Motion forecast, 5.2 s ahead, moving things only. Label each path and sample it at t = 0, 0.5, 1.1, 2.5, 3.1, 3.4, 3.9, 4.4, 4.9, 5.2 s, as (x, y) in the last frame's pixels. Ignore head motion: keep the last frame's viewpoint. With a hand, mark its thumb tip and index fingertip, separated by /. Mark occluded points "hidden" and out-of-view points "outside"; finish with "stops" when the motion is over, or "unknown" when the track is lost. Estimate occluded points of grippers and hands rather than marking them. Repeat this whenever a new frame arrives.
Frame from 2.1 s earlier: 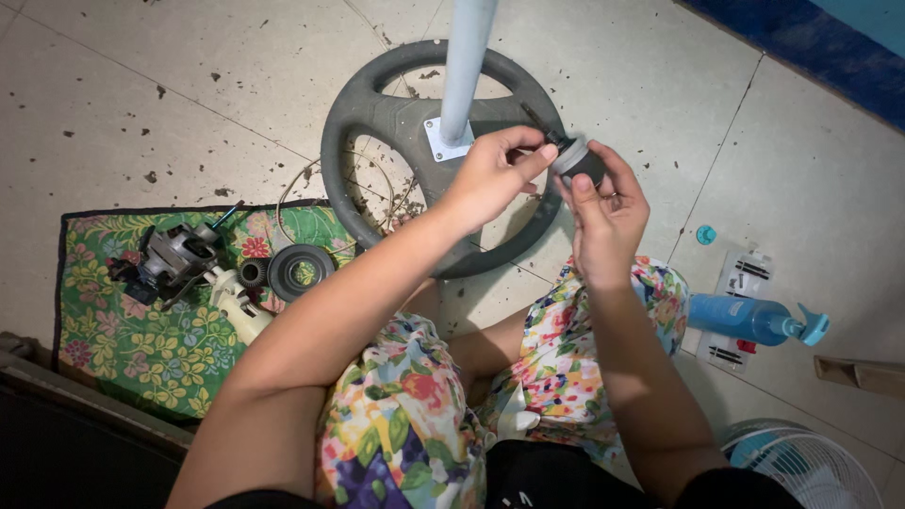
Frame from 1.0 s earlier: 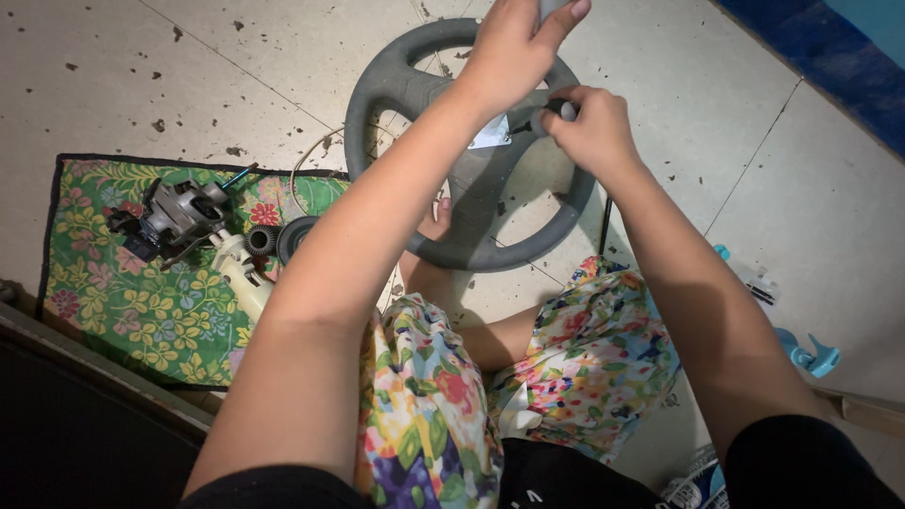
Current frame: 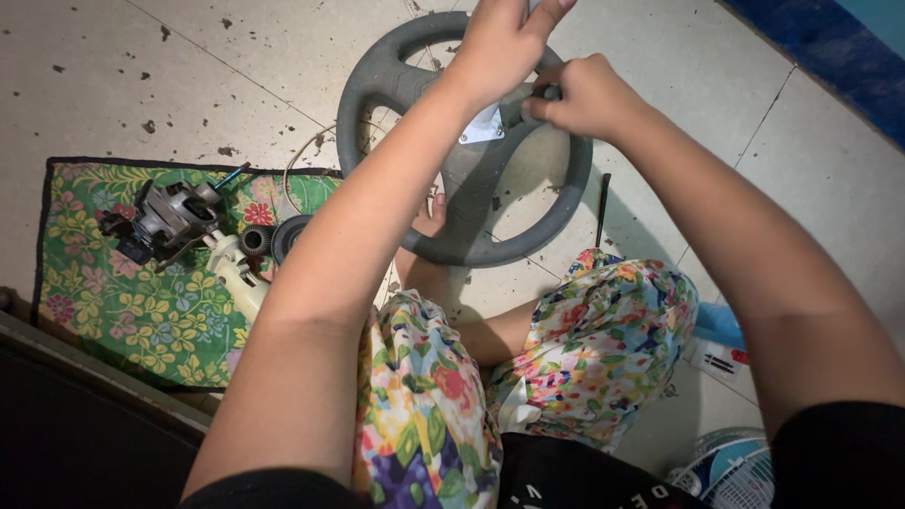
stubby black and gray screwdriver: (540, 100) (536, 99) (537, 96) (526, 105) (528, 85) (522, 95) (534, 102) (526, 93) (529, 97) (523, 105)
left hand: outside outside (562, 2)/(558, 1) (552, 12)/(545, 28) (550, 13)/(543, 27) (550, 13)/(544, 24) (547, 16)/(542, 28) (549, 14)/(540, 25) stops
right hand: (531, 109)/(541, 93) (528, 92)/(543, 95) (527, 91)/(544, 96) (533, 119)/(520, 98) (520, 98)/(532, 73) (517, 97)/(548, 87) (552, 119)/(522, 97) (530, 98)/(524, 75) (554, 110)/(527, 74) (521, 117)/(516, 93)

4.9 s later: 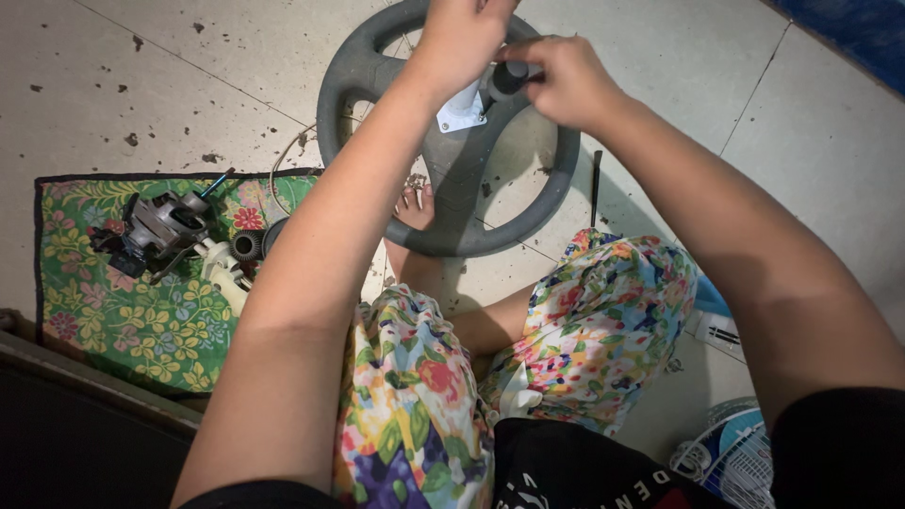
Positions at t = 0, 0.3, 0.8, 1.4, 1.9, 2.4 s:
stubby black and gray screwdriver: (505, 81) (499, 89) (504, 89) (575, 93) (581, 124) (570, 111)
left hand: outside/(504, 5) outside outside/(506, 2) (511, 118)/(521, 109) (574, 121)/(569, 107) (552, 104)/(541, 104)
right hand: (531, 91)/(500, 56) (498, 102)/(490, 78) (498, 102)/(493, 81) (599, 111)/(604, 79) (610, 144)/(601, 112) (586, 133)/(597, 99)

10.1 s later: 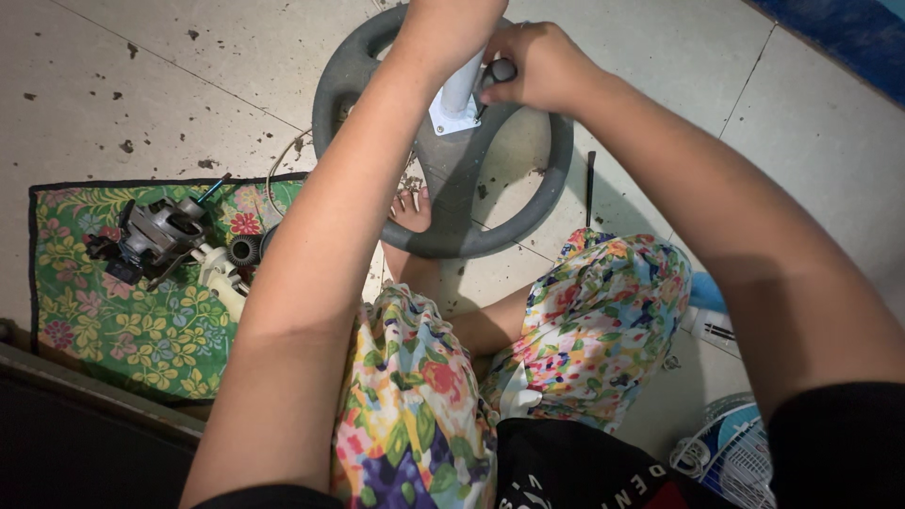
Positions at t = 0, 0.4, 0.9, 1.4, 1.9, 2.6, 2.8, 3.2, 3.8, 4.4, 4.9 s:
stubby black and gray screwdriver: (496, 75) (500, 100) (616, 154) (598, 201) (481, 119) (451, 113) (450, 113) (458, 114) (452, 121) (464, 108) (460, 108)
right hand: (491, 101)/(493, 62) (514, 121)/(491, 98) (640, 167)/(637, 147) (618, 206)/(608, 190) (475, 130)/(487, 93) (448, 126)/(442, 94) (464, 122)/(443, 101) (457, 129)/(456, 111) (467, 140)/(440, 102) (455, 110)/(478, 100) (446, 107)/(472, 99)

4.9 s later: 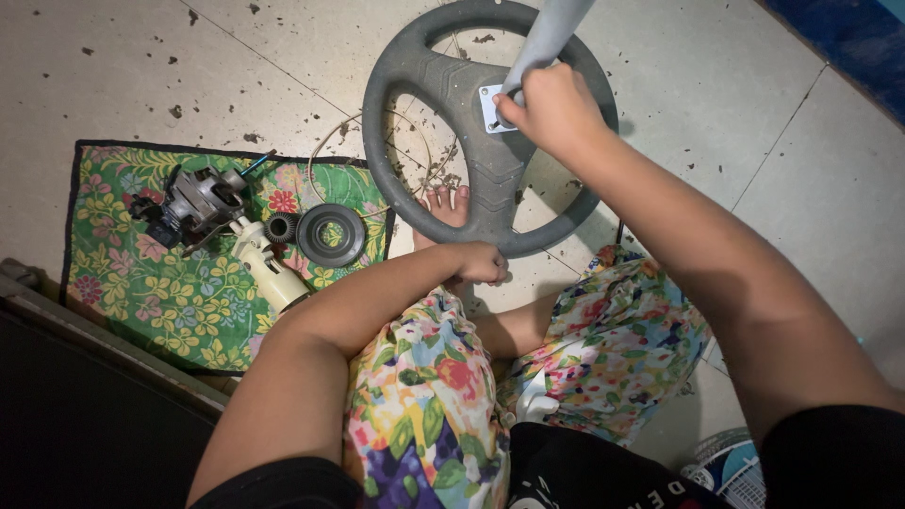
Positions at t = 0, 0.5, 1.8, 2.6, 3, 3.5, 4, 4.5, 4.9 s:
stubby black and gray screwdriver: (513, 105) (514, 107) (579, 162) (534, 124) (527, 124) (504, 110) (507, 109) (497, 116) (506, 111)
left hand: (503, 279)/(493, 285) (503, 279)/(492, 285) (573, 147)/(563, 148) (473, 204)/(458, 205) stops
right hand: (500, 102)/(526, 98) (502, 105)/(531, 102) (585, 185)/(584, 155) (532, 141)/(536, 106) (526, 138)/(528, 103) (489, 103)/(522, 85) (532, 126)/(500, 122) (497, 139)/(489, 111) (522, 128)/(501, 106)

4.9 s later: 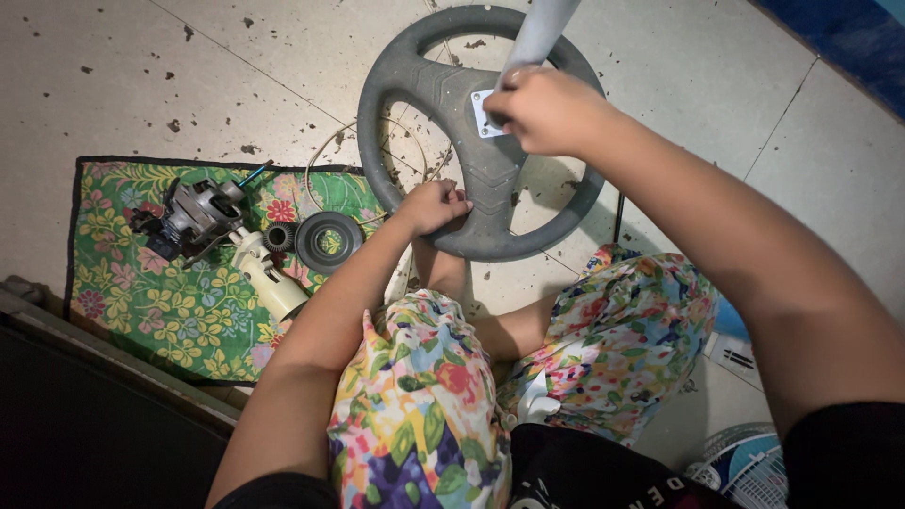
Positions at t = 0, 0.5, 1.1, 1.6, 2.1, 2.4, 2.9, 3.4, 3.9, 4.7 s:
stubby black and gray screwdriver: (496, 115) (560, 161) (561, 167) (532, 137) (519, 120) (518, 117) (498, 114) (493, 114) (486, 115) (477, 123)
left hand: (470, 206)/(452, 210) (551, 132)/(545, 145) (548, 157)/(551, 123) (452, 181)/(454, 181) (451, 201)/(448, 213) stops
right hand: (513, 131)/(491, 110) (566, 191)/(585, 150) (566, 194)/(586, 165) (534, 144)/(546, 123) (513, 120)/(519, 99) (509, 118)/(517, 98) (483, 106)/(507, 91) (515, 140)/(488, 129) (486, 126)/(491, 108) (474, 99)/(497, 100)

